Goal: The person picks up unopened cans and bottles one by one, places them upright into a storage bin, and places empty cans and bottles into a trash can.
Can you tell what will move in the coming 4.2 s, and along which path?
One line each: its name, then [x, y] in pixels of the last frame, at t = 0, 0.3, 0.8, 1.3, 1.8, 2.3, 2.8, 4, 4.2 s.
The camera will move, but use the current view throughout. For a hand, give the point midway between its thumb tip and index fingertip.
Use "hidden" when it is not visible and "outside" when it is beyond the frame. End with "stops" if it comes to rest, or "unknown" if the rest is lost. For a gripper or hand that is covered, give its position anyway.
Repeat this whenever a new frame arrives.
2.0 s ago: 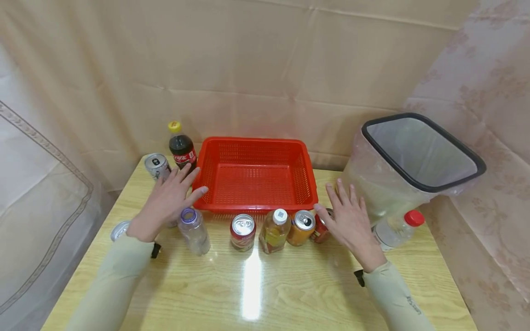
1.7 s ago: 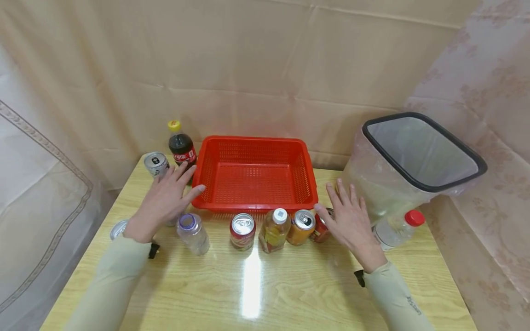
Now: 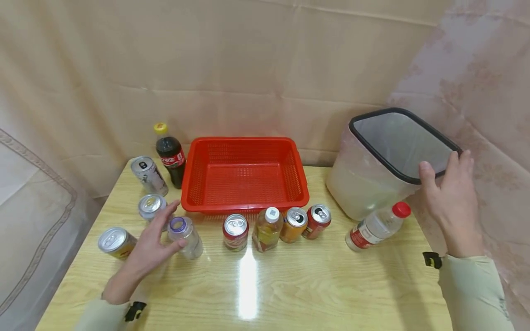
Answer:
clear plastic bottle with purple neck ring: [185, 237] [185, 237] [180, 223] [221, 192] [288, 155] [368, 131] [408, 126] hidden hidden
left hand: [185, 219] [191, 224] [190, 218] [235, 191] [303, 159] [380, 134] [418, 123] [397, 140] [381, 136]

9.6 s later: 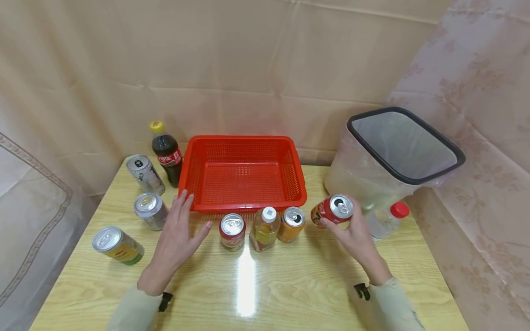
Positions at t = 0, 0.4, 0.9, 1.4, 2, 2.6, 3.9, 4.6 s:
opened tall red cola can: [333, 211] [347, 206] [387, 196] [420, 185] [459, 145] [418, 146] hidden hidden
right hand: [332, 209] [347, 204] [386, 190] [422, 178] [466, 138] [421, 141] [411, 182] [347, 203]

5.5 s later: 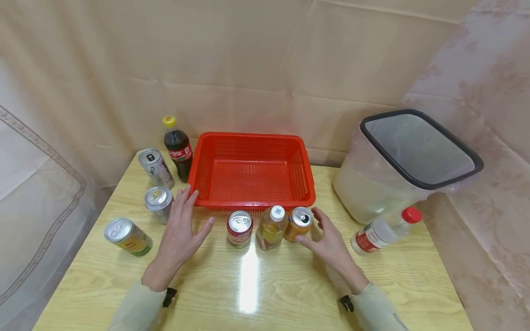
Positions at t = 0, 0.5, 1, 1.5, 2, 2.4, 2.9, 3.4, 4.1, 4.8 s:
orange soda can: [298, 224] [299, 225] [316, 224] [356, 213] [450, 184] [471, 150] [461, 150] [427, 156] hidden hidden
left hand: [206, 206] [208, 206] [212, 205] [221, 205] unknown
right hand: [306, 221] [298, 222] [320, 220] [359, 209] [457, 173] [482, 143] [470, 142] [431, 156] [455, 151] [457, 183]

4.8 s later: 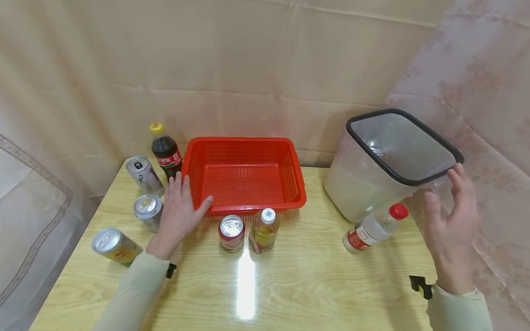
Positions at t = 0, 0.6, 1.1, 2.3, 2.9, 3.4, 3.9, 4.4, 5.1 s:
water bottle with red cap and red label: [374, 229] [374, 229] [374, 229] [374, 226] [365, 226] [359, 212] [338, 187] [315, 157] [293, 139]
right hand: [440, 178] [424, 201] [394, 211] [378, 218] [370, 218] [364, 206] [344, 178] [319, 146] [291, 127]

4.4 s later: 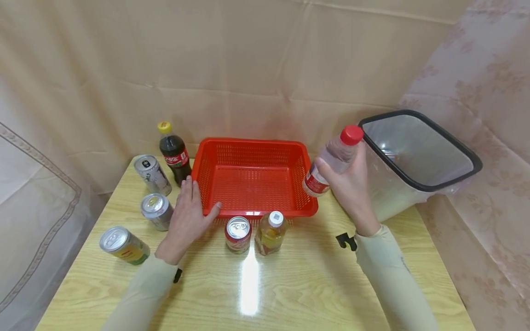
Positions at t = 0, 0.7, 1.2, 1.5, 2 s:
water bottle with red cap and red label: [331, 162] [304, 141] [289, 144] [287, 151] [286, 154]
right hand: [330, 148] [301, 127] [287, 131] [284, 137] [282, 141]

